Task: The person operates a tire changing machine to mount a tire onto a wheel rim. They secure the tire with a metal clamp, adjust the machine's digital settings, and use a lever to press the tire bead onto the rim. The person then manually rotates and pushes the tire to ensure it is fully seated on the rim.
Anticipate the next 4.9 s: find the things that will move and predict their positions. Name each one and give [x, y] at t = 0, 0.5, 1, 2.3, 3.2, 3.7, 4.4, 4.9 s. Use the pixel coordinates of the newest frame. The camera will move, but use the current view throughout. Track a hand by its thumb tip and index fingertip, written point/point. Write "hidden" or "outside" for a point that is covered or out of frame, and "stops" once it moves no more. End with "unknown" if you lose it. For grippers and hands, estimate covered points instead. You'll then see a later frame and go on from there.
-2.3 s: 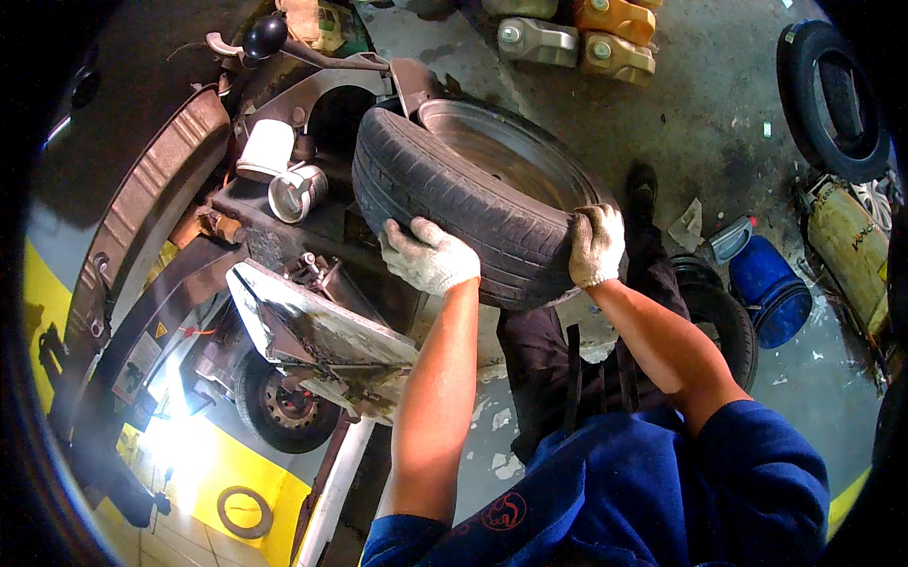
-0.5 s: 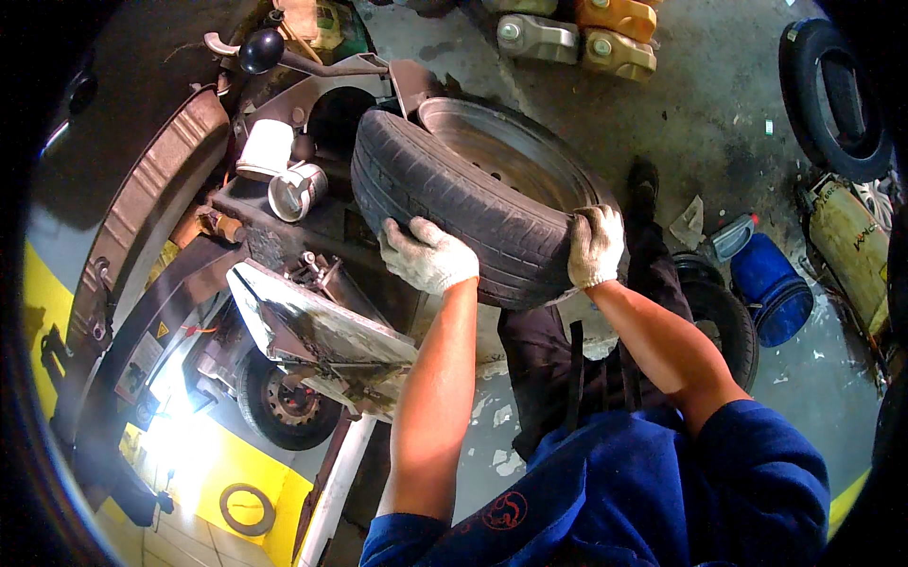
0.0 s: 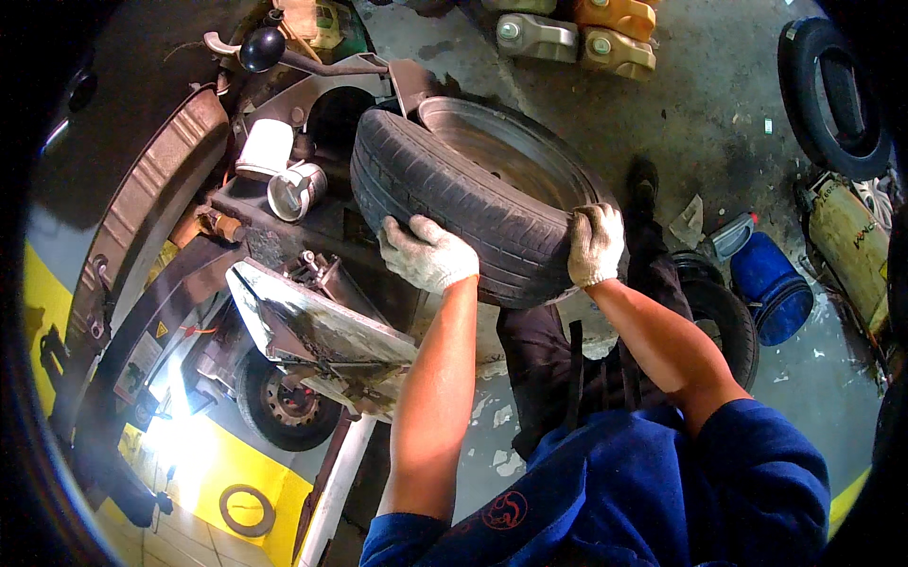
bead breaker blade with black-knobbed lever: [386, 67] [386, 67] [386, 67] [386, 67] [394, 69] [383, 48] stops
right hand: [577, 219]/[579, 213] [577, 217]/[578, 212] [578, 218]/[578, 213] [566, 191]/[571, 181] [226, 41]/[237, 41] [224, 17]/[232, 16] [504, 81]/[509, 78] [555, 209]/[553, 208]

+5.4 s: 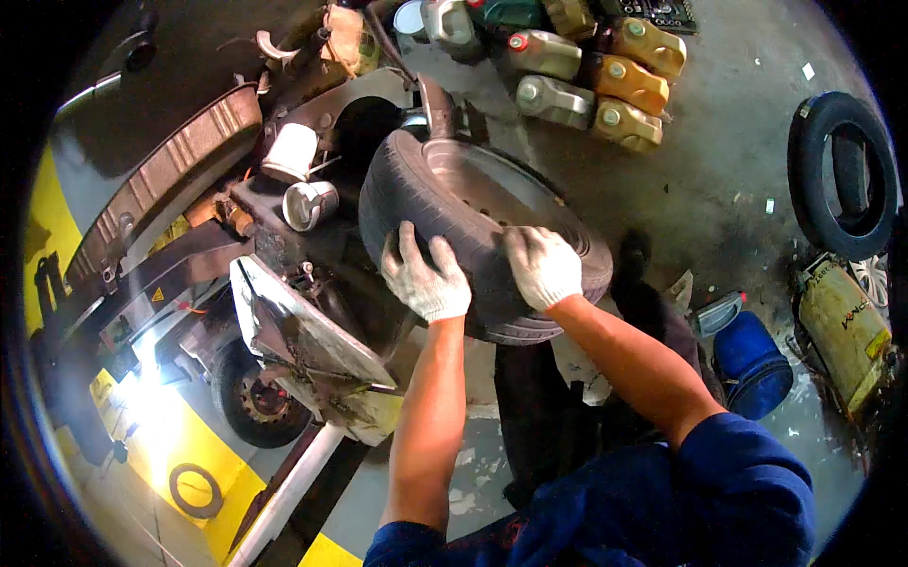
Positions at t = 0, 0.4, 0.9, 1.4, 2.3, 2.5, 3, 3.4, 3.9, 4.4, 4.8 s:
left hand: [427, 236]/[396, 226] [448, 239]/[411, 223] [448, 240]/[410, 221] [449, 244]/[415, 225] [447, 250]/[414, 231] stops
right hand: [509, 235]/[517, 236] [531, 247]/[532, 240] [531, 249]/[532, 238] [536, 253]/[535, 244] [531, 261]/[533, 253] stops

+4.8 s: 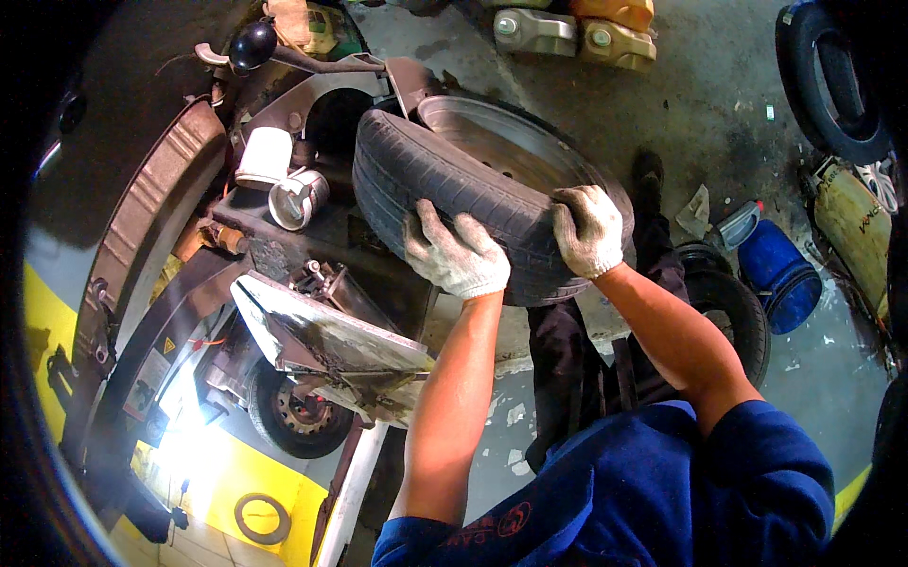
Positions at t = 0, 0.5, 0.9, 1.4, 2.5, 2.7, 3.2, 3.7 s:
worn tire on steel rim: [488, 200] [489, 201] [489, 201] [488, 202] [502, 194] [518, 213] [529, 220] [529, 220]
left hand: [463, 214]/[423, 201] [463, 216]/[422, 201] [464, 215]/[425, 201] [462, 214]/[423, 201] [501, 243]/[497, 232] [483, 324]/[511, 292] [404, 414]/[420, 406] [463, 420]/[465, 417]
right hand: [557, 209]/[559, 198] [557, 209]/[559, 199] [558, 209]/[560, 200] [558, 208]/[559, 200] [531, 307]/[521, 281] [587, 416]/[545, 389] [743, 334]/[737, 313] [701, 325]/[702, 334]

